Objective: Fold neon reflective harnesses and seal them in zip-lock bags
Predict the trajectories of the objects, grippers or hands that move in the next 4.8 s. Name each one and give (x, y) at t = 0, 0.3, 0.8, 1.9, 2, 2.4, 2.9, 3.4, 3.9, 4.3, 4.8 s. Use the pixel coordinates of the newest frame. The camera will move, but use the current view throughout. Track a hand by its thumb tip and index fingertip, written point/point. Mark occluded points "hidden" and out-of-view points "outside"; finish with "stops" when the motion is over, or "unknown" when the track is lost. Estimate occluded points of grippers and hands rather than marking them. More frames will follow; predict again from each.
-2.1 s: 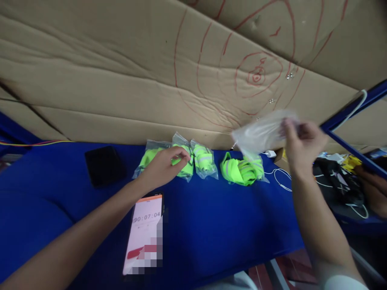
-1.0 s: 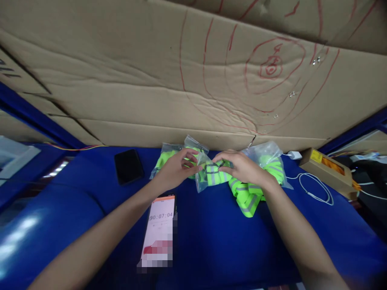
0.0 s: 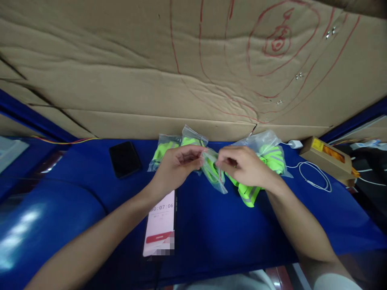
clear zip-lock bag: (257, 145) (257, 145) (238, 132) (300, 132) (320, 144) (328, 167) (318, 165) stops
clear zip-lock bag: (213, 170) (214, 167) (245, 126) (308, 128) (325, 142) (332, 168) (320, 166) stops
clear zip-lock bag: (273, 160) (273, 160) (273, 160) (273, 160) (273, 160) (273, 160) (266, 142) (211, 159) (215, 165) (224, 173) (220, 171)
neon reflective harness: (212, 169) (215, 166) (244, 129) (232, 164) stops
neon reflective harness: (273, 160) (273, 160) (273, 160) (273, 160) (273, 160) (273, 160) (268, 146) (215, 160) (219, 161) (224, 171) (218, 164)
left hand: (209, 161)/(207, 151) (200, 155)/(203, 141) (176, 136)/(177, 127) (215, 187)/(221, 184) (214, 187)/(221, 184) (214, 185)/(219, 183) (212, 164)/(215, 159) (211, 164)/(202, 168) (215, 176)/(214, 178) (217, 176)/(215, 181) (217, 171)/(215, 180)
right hand: (219, 163)/(225, 167) (222, 147)/(218, 155) (258, 107)/(264, 115) (324, 124)/(335, 121) (341, 142)/(364, 140) (303, 157)/(310, 152) (277, 145)/(272, 138) (221, 154)/(219, 154) (208, 165)/(209, 167) (210, 170)/(213, 172) (208, 165)/(212, 169)

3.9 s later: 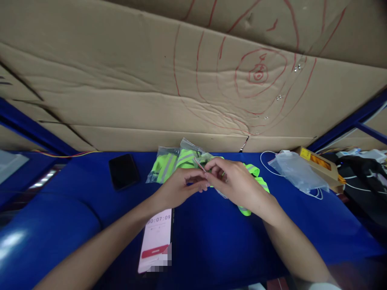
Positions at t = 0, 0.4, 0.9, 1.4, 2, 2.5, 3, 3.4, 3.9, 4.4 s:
clear zip-lock bag: (210, 175) (218, 182) (214, 179) (215, 164) (260, 142) (308, 132) (290, 170) (305, 176) stops
clear zip-lock bag: (189, 155) (189, 155) (189, 155) (189, 155) (189, 155) (189, 155) (193, 158) (197, 157) (205, 159) (201, 172)
neon reflective harness: (215, 171) (220, 181) (214, 174) (213, 163) (252, 145) (234, 153) stops
neon reflective harness: (188, 159) (188, 159) (188, 159) (188, 159) (188, 159) (188, 159) (192, 163) (195, 160) (204, 163) (199, 175)
left hand: (211, 185)/(210, 187) (213, 185)/(211, 190) (212, 181)/(211, 189) (202, 170)/(205, 180) (202, 168)/(204, 184) (211, 183)/(209, 195) (197, 166)/(196, 164) (189, 164)/(191, 152) (196, 165)/(196, 159) (207, 175)/(203, 179)
right hand: (204, 175)/(205, 176) (205, 179)/(209, 181) (204, 175)/(208, 178) (226, 150)/(224, 154) (260, 118)/(260, 122) (352, 140)/(373, 124) (279, 170)/(278, 163) (254, 152)/(251, 141) (208, 153)/(211, 156) (196, 169)/(203, 172)

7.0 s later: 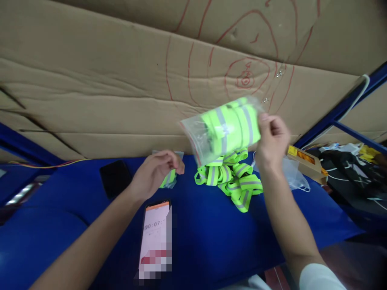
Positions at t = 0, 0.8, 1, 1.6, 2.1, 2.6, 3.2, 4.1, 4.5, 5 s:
clear zip-lock bag: (223, 130) (276, 130) (276, 143) (277, 167) (285, 169) (293, 178) stops
clear zip-lock bag: (168, 172) (168, 172) (168, 172) (168, 172) (174, 168) (225, 179) (220, 189) (245, 156) (260, 120) (252, 118)
neon reflective harness: (231, 129) (234, 161) (227, 162) (227, 162) (227, 162) (227, 162) (227, 162) hidden hidden hidden
neon reflective harness: (168, 176) (168, 176) (168, 176) (168, 176) (172, 169) (211, 178) (207, 184) (238, 147) (239, 138) (230, 150)
left hand: (173, 158)/(175, 169) (209, 218)/(223, 202) (215, 205)/(225, 196) (238, 184)/(245, 165) (181, 168)/(171, 153) (202, 192)/(216, 171) (224, 197)/(214, 189) (205, 158)/(204, 156) (209, 161)/(208, 160) (220, 179)/(222, 176)
right hand: (260, 115)/(255, 128) (292, 114)/(291, 119) unknown

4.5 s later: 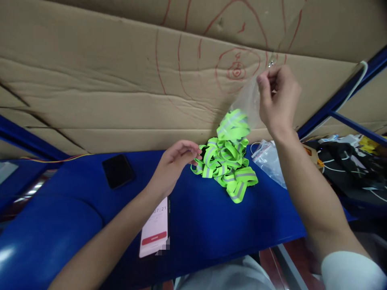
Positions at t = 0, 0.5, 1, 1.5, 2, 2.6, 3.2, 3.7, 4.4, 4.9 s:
clear zip-lock bag: (245, 109) (238, 108) (299, 123) (279, 162) stops
neon reflective harness: (240, 182) (240, 182) (240, 182) (240, 182) (237, 181) (253, 201) (247, 229) (252, 225) (246, 223) (244, 217)
neon reflective harness: (233, 130) (225, 143) (225, 149) (225, 149) (225, 149) (225, 149) hidden hidden hidden hidden
left hand: (199, 151)/(199, 150) (212, 169)/(213, 165) (217, 182)/(223, 179) (208, 169)/(210, 167) (200, 167)/(205, 165) (215, 257)/(231, 229) (222, 219)/(231, 205) (223, 220)/(228, 209) (219, 203)/(218, 213) (226, 215)/(220, 219)
right hand: (251, 82)/(252, 88) (248, 75)/(249, 81) (337, 126)/(342, 116) (264, 165)/(266, 157) (245, 163)/(243, 157) (274, 188)/(268, 181) (254, 186)/(252, 174) (221, 159)/(220, 139) (239, 196)/(230, 171) (243, 189)/(240, 196)

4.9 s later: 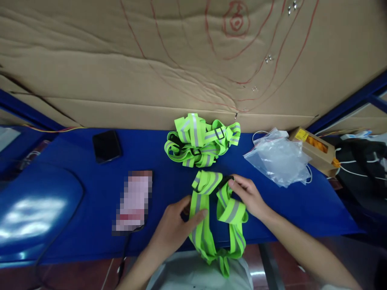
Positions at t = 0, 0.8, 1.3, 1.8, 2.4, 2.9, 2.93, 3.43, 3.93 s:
neon reflective harness: (219, 214) (207, 214) (222, 213) (226, 214) (211, 209) (207, 205) (205, 205) (213, 211) (217, 228)
left hand: (204, 208)/(198, 210) (186, 180)/(187, 187) (215, 205)/(213, 182) (217, 207)/(219, 186) (198, 198)/(203, 179) (181, 187)/(181, 166) (179, 186)/(178, 165) (202, 200)/(206, 181) (211, 203)/(215, 193)
right hand: (226, 183)/(223, 189) (219, 215)/(209, 190) (231, 176)/(221, 176) (236, 174)/(234, 170) (220, 197)/(219, 177) (233, 196)/(219, 182) (229, 195)/(219, 181) (219, 206)/(218, 167) (221, 193)/(210, 177)

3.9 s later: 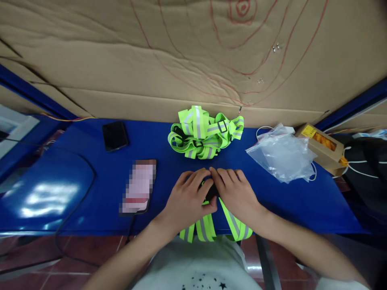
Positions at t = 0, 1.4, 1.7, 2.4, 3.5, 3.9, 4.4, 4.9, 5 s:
smartphone with lit timer screen: (138, 187) (138, 187) (138, 187) (138, 187) (139, 184) (146, 168) stops
neon reflective harness: (213, 213) (203, 182) (206, 184) (221, 195) (227, 195) (228, 194) (226, 196) (209, 218) (208, 228)
right hand: (220, 184)/(210, 168) outside/(371, 163) unknown

